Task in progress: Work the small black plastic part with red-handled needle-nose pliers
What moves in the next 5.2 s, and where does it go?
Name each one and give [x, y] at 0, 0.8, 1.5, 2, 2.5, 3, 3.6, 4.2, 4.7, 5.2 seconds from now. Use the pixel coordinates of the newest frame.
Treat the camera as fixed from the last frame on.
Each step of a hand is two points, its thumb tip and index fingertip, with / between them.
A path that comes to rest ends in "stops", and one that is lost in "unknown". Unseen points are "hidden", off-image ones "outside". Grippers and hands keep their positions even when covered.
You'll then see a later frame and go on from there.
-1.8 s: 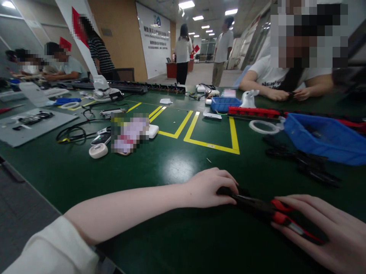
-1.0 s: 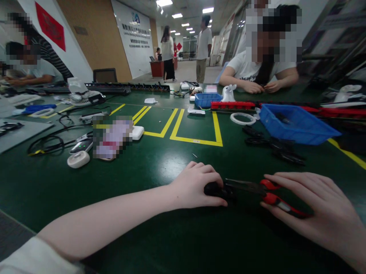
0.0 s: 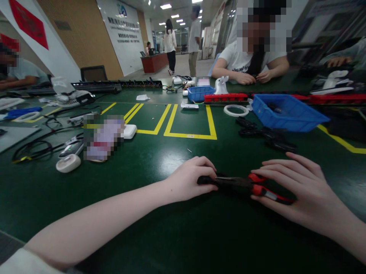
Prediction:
red-handled needle-nose pliers: [252, 185] [257, 183] [259, 183] [257, 184] [263, 183] [257, 186] [261, 182] [260, 177] [257, 176] [255, 186]
small black plastic part: [210, 180] [212, 179] [212, 173] [212, 173] [212, 172] [212, 174] [212, 180] [222, 184] [220, 192] [219, 189]
left hand: [216, 189]/[216, 183] [221, 187]/[221, 182] [218, 181]/[222, 177] [219, 182]/[223, 176] [219, 181]/[225, 177] [219, 184]/[225, 179] [219, 188]/[223, 186] [208, 180]/[222, 181] [229, 209]/[222, 183] [219, 197]/[228, 171]
right hand: [259, 190]/[253, 175] [259, 191]/[257, 176] [262, 191]/[259, 175] [259, 195]/[257, 178] [265, 193]/[263, 176] [260, 195]/[258, 177] [266, 189]/[261, 170] [264, 183]/[260, 164] [263, 178]/[255, 162] [262, 191]/[254, 172]

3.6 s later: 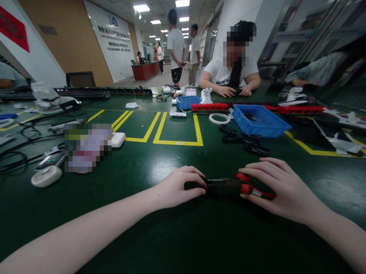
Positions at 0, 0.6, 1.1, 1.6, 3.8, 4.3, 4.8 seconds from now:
small black plastic part: [198, 185] [207, 188] [206, 195] [205, 192] [208, 193] stops
left hand: [204, 192]/[207, 189] [195, 185]/[207, 185] [213, 211]/[206, 187] [204, 200]/[212, 175] unknown
right hand: [244, 190]/[239, 173] [242, 184]/[239, 168] [241, 180]/[234, 166] [241, 192]/[234, 175] [240, 189]/[232, 174] [241, 189]/[232, 172] [242, 189]/[236, 172]

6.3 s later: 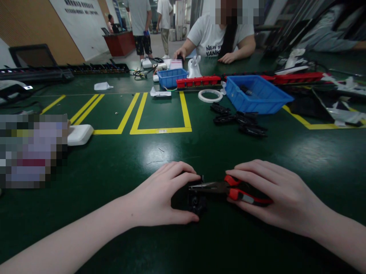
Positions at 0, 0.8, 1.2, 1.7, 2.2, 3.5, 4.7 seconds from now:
small black plastic part: [195, 198] [192, 201] [193, 197] [197, 193] [190, 189] stops
left hand: [196, 219]/[203, 180] [196, 222]/[201, 181] [194, 215]/[202, 181] [198, 215]/[198, 183] [180, 198]/[202, 176] [190, 194]/[200, 179] [190, 196]/[200, 181]

